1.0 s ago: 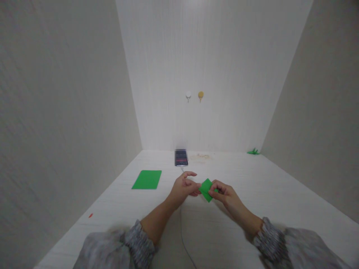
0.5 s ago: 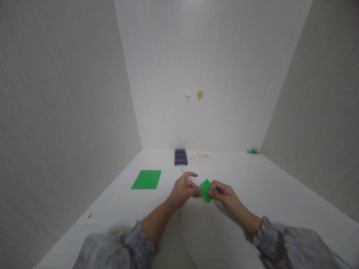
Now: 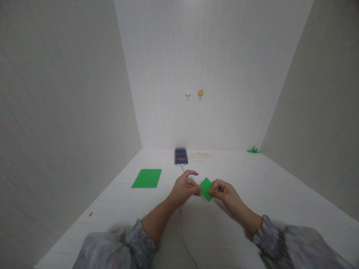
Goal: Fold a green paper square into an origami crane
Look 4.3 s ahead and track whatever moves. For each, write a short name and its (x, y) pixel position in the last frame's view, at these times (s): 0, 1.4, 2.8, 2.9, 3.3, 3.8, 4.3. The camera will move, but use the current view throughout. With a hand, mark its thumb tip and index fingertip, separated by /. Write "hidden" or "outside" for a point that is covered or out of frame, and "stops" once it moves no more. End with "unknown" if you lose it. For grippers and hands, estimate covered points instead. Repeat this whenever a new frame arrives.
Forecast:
left hand: (202, 188)/(197, 176) (195, 184)/(191, 174) (198, 186)/(193, 177) (200, 187)/(195, 178) (203, 193)/(198, 181) stops
right hand: (208, 191)/(214, 190) (209, 191)/(213, 183) (209, 194)/(210, 183) (208, 194)/(210, 183) (208, 195)/(207, 180) (208, 195)/(206, 182) (208, 195)/(208, 187)

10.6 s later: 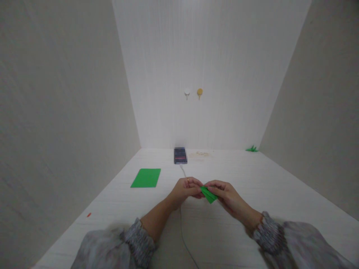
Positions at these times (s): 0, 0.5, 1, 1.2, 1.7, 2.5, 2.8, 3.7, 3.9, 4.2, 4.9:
left hand: (203, 190)/(203, 186) (203, 191)/(203, 189) (203, 192)/(201, 189) (203, 191)/(202, 189) (204, 193)/(201, 187) (202, 190)/(201, 183) (203, 193)/(201, 183) (200, 187)/(198, 180) stops
right hand: (209, 188)/(205, 187) (207, 193)/(205, 189) (207, 193)/(204, 189) (207, 194)/(204, 190) (207, 193)/(203, 190) (207, 193)/(204, 189) (207, 194)/(203, 190) (207, 196)/(204, 186) (207, 196)/(204, 184) (206, 194)/(202, 185) (208, 192)/(202, 187)

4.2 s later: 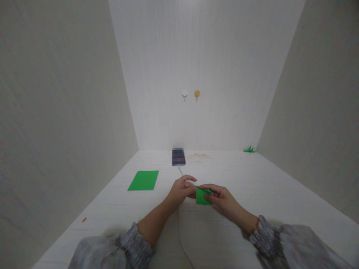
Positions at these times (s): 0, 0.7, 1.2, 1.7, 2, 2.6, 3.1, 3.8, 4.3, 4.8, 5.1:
left hand: (198, 189)/(196, 182) (197, 189)/(196, 181) (197, 186)/(197, 181) (199, 188)/(197, 182) (199, 188)/(197, 182) (198, 186)/(195, 181) (199, 188)/(196, 182) (202, 192)/(198, 184) (203, 195)/(198, 184) stops
right hand: (203, 197)/(199, 188) (205, 195)/(200, 190) (205, 195)/(199, 190) (206, 193)/(201, 191) (207, 191)/(204, 193) (207, 190)/(202, 185) (206, 190)/(201, 191) (204, 193)/(202, 192) (204, 193)/(202, 193) (205, 193)/(203, 191) (205, 194)/(206, 182)

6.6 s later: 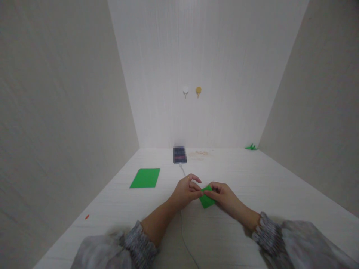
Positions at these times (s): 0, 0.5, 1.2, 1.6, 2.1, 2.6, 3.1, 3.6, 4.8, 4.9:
left hand: (206, 194)/(200, 184) (205, 194)/(200, 183) (201, 186)/(198, 179) (203, 190)/(197, 179) (199, 186)/(195, 177) (204, 191)/(198, 180) (204, 194)/(201, 182) (200, 190)/(196, 179) (206, 192)/(200, 184) (206, 193)/(201, 184)
right hand: (204, 191)/(206, 195) (204, 191)/(207, 196) (206, 189)/(206, 194) (206, 189)/(204, 193) (207, 188)/(206, 192) (205, 191)/(204, 195) (206, 192)/(207, 197) (210, 185)/(210, 190) (206, 191)/(207, 195) (206, 191)/(208, 195)

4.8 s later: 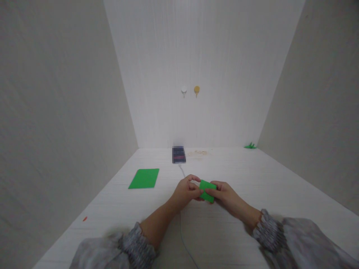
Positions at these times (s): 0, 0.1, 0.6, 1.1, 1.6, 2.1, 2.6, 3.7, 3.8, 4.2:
folded green origami paper: (208, 191) (208, 191) (207, 190) (210, 198) (203, 183) (206, 192) (206, 194) (205, 202) stops
left hand: (206, 191)/(200, 182) (206, 191)/(200, 182) (210, 200)/(204, 188) (211, 204)/(209, 204) (208, 188)/(205, 188) (206, 187)/(202, 185) (205, 189)/(202, 186) (200, 197)/(202, 196) (200, 196)/(202, 195) (201, 198)/(203, 198)
right hand: (205, 190)/(207, 194) (206, 189)/(207, 193) (207, 185)/(209, 192) (207, 187)/(209, 194) (207, 183)/(208, 188) (206, 186)/(206, 188) (208, 188)/(206, 187) (206, 195)/(206, 198) (206, 195)/(206, 199) (209, 197)/(207, 201)

